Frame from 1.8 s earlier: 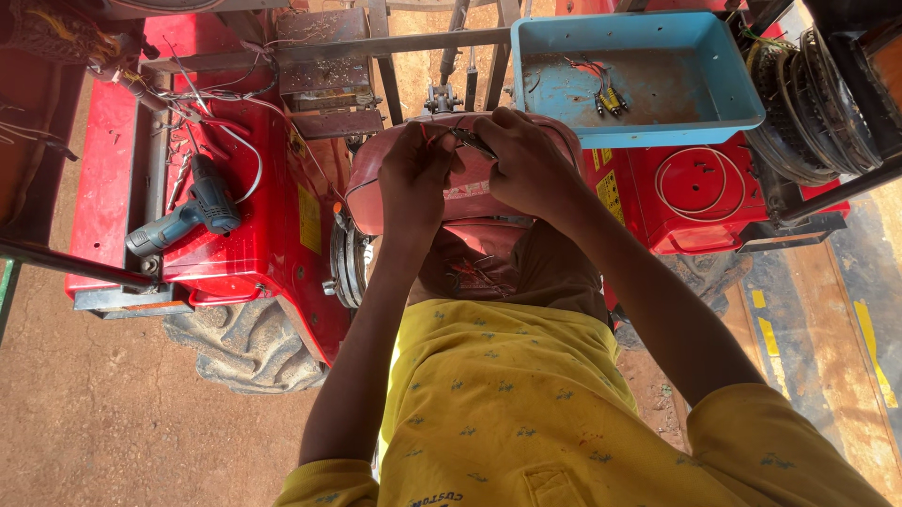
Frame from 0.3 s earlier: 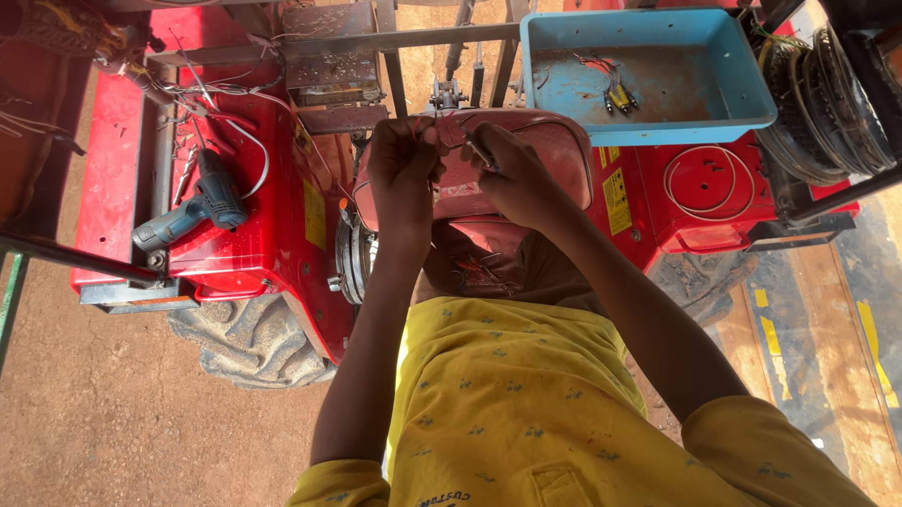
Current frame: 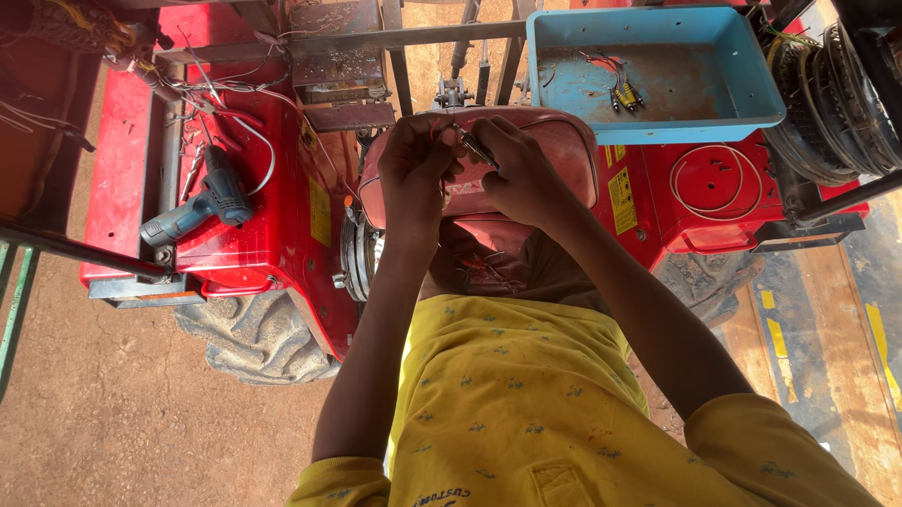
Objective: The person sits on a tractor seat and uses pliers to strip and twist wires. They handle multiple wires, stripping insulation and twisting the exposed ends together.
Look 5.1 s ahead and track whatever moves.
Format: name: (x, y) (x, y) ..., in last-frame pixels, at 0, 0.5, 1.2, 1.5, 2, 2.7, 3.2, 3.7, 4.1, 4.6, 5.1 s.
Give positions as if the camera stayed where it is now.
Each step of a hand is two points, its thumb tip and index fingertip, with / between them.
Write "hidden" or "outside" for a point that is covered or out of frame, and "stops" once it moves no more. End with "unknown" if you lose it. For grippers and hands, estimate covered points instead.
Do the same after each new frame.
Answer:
blue-handled pliers: (478, 148) (484, 155) (490, 143) (485, 149) (485, 159) (518, 132) (479, 114) (485, 122) (496, 98) (498, 128) (490, 231)
red and black wire with white plug: (445, 152) (447, 150) (448, 135) (455, 141) (461, 144) (461, 197) (435, 179) (443, 181) (446, 189) (463, 206) (475, 246)
left hand: (449, 133)/(446, 129) (478, 155)/(435, 162) (442, 133)/(451, 119) (455, 143)/(467, 135) (465, 148)/(475, 128) (481, 182)/(454, 208) (445, 174)/(424, 135) (446, 166)/(450, 157) (453, 165)/(446, 175) (461, 215)/(461, 205) (472, 250)/(473, 241)
right hand: (492, 172)/(482, 149) (504, 171)/(489, 156) (509, 169)/(495, 141) (506, 173)/(490, 145) (495, 190)/(481, 168) (515, 164)/(516, 161) (474, 115)/(479, 91) (490, 112)/(495, 94) (472, 157)/(466, 150) (485, 195)/(478, 195) (488, 250)/(494, 241)

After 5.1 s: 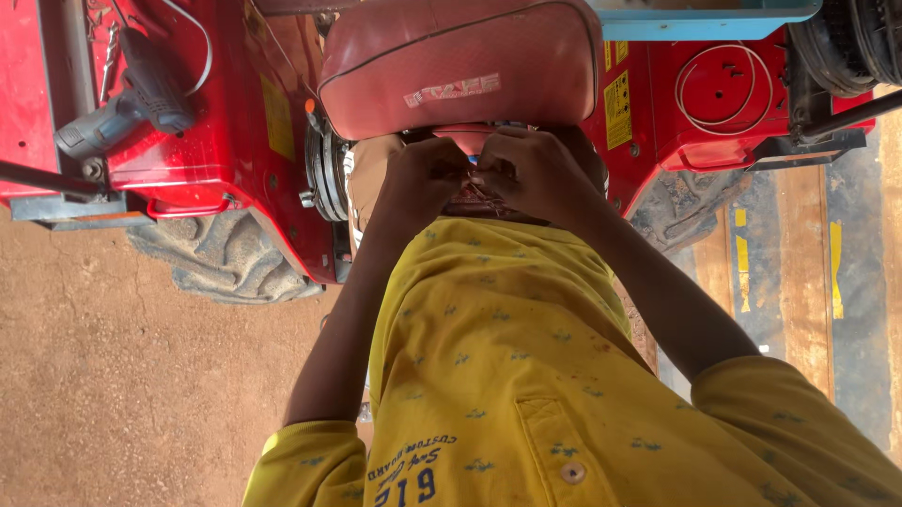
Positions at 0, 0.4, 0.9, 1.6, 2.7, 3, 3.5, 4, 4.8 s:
red and black wire with white plug: (464, 175) (471, 176) (467, 158) (470, 135) (477, 120) (482, 119) (489, 105) (481, 85) (470, 65)
left hand: (460, 179)/(462, 169) (464, 176)/(464, 168) (474, 154)/(465, 140) (471, 131)/(467, 118) (461, 118)/(471, 102) (479, 115)/(486, 88) (480, 106)/(479, 87) (475, 87)/(469, 67) (472, 65)/(460, 43)
right hand: (479, 180)/(486, 170) (480, 179)/(493, 173) (492, 156)/(492, 145) (500, 133)/(502, 129) (496, 135)/(499, 110) (503, 131)/(511, 112) (506, 118)/(515, 116) (507, 109)/(517, 89) (518, 82)/(527, 71)

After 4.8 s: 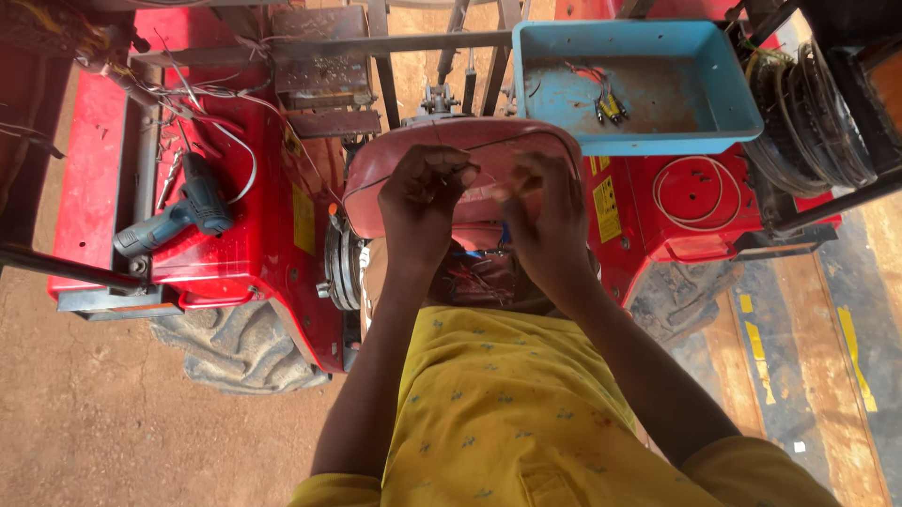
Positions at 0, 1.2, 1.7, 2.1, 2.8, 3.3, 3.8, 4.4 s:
red and black wire with white plug: (469, 177) (472, 209) (486, 186) (481, 193) (497, 191) (507, 196) stops
left hand: (470, 177)/(461, 162) (477, 190)/(467, 174) (478, 187)/(476, 181) (485, 191)/(474, 182) (486, 191)/(493, 188) (494, 212)/(501, 197) (500, 216)/(508, 192) (493, 217)/(507, 187)
right hand: (507, 191)/(514, 182) (514, 187)/(505, 198) (502, 188)/(507, 177) (506, 200)/(510, 178) (510, 190)/(506, 185) (510, 211)/(508, 198) (518, 207)/(526, 199) (518, 196)/(511, 201)

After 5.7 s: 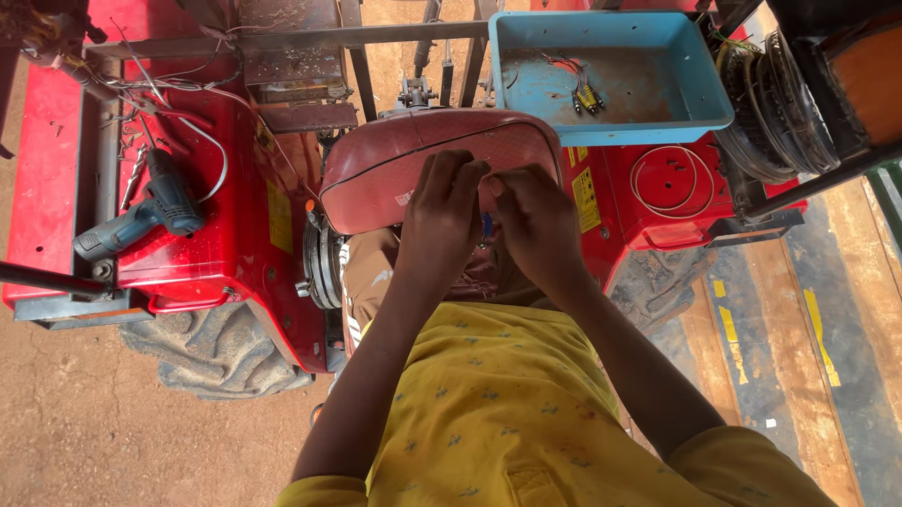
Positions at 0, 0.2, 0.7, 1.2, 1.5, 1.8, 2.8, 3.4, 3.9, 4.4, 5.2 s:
red and black wire with white plug: (483, 179) (486, 183) (487, 170) (488, 176) (489, 180) (485, 181) (454, 210) (482, 242) (485, 244) (452, 257) (410, 246)
wires with red plugs: hidden hidden hidden hidden hidden hidden hidden hidden hidden (453, 218) (439, 253)
left hand: (472, 191)/(484, 167) (470, 191)/(482, 167) (469, 187)/(483, 163) (472, 186)/(485, 164) (472, 186)/(485, 167) (475, 188)/(483, 169) (428, 194)/(427, 167) (460, 179)/(485, 200) (487, 224)/(503, 247) (456, 252)/(461, 245) (408, 241)/(415, 238)
right hand: (500, 186)/(494, 187) (504, 186)/(498, 183) (497, 188)/(505, 181) (495, 193)/(501, 185) (511, 175)/(495, 190) (495, 184)/(502, 179) (462, 234)/(467, 249) (495, 211)/(495, 239) (535, 245)/(538, 254) (541, 199)/(540, 206) (452, 265)/(457, 256)

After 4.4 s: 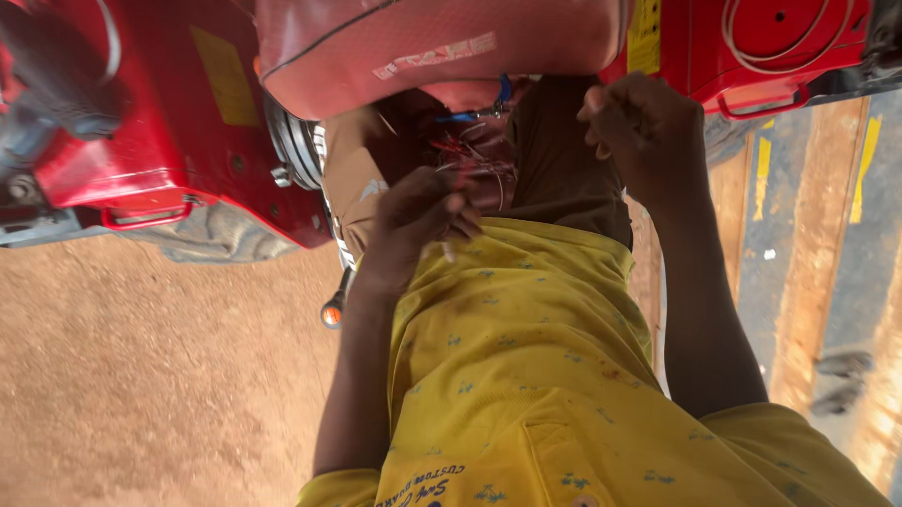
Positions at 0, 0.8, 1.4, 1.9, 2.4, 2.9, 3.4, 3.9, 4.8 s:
red and black wire with white plug: (451, 208) (395, 172) (416, 224) (403, 200) (417, 183) (344, 181) (344, 212) (415, 221) (453, 256)
wires with red plugs: (451, 146) (439, 146) (439, 134) (455, 125) (449, 128) (287, 67) (302, 114) (446, 243) (479, 273)
left hand: (456, 202)/(464, 188) (391, 167)/(400, 159) (411, 187)/(421, 170) (440, 166)/(451, 155) (460, 154)/(465, 144) (310, 78)/(333, 87) (333, 112)/(335, 145) (458, 207)/(454, 175) (461, 233)/(474, 217)
right hand: (589, 107)/(585, 116) (457, 162)/(463, 148) (486, 167)/(477, 145) (461, 188)/(463, 153) (478, 162)/(472, 170) (497, 198)/(481, 180) (507, 166)/(511, 155) (490, 195)/(484, 184) (501, 226)/(505, 208)

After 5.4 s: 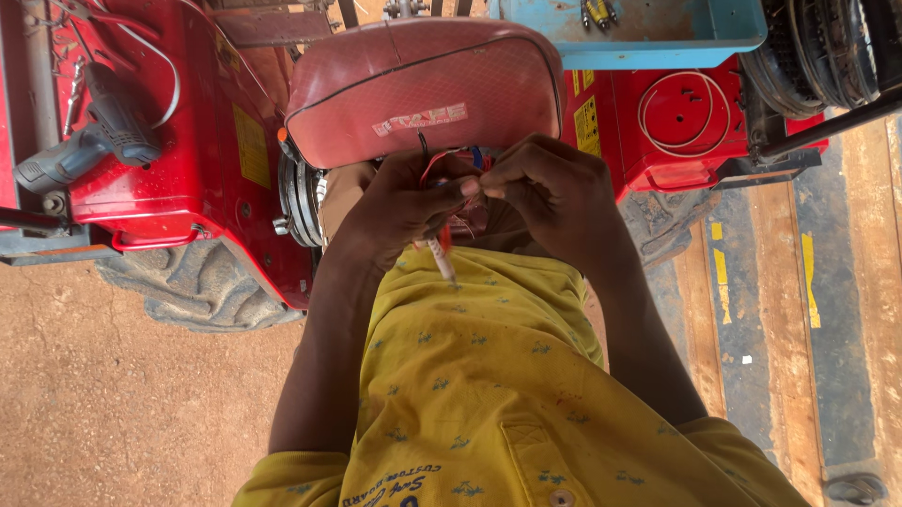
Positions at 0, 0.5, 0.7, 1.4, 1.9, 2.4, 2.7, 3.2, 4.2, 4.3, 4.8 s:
blue-handled pliers: (478, 159) (478, 159) (478, 159) (470, 173) (577, 202) (492, 216) (480, 200) (486, 187) (547, 113) (524, 127) (501, 114)
red and black wire with white plug: (431, 197) (431, 177) (406, 179) (366, 181) (407, 202) (410, 211) (408, 203) (413, 187) (426, 130) (432, 135) (434, 151)
wires with red plugs: (445, 232) (446, 158) (421, 169) (376, 162) (433, 177) (443, 185) (435, 169) (447, 158) (486, 160) (471, 158) (453, 162)
left hand: (474, 184)/(478, 185) (449, 146)/(444, 144) (435, 161)/(435, 157) (387, 159)/(386, 163) (430, 177)/(430, 180) (443, 189)/(445, 186) (439, 178)/(443, 167) (445, 166)/(446, 165) (471, 143)/(430, 107) (467, 161)/(431, 92) (462, 168)/(441, 95)
right hand: (493, 179)/(496, 177) (489, 151)/(489, 147) (480, 145)/(467, 141) (482, 179)/(477, 163) (561, 236)/(551, 203) (480, 238)/(487, 222) (475, 220)/(467, 194) (483, 205)/(474, 177) (506, 129)/(508, 105) (487, 131)/(484, 101) (456, 134)/(467, 122)

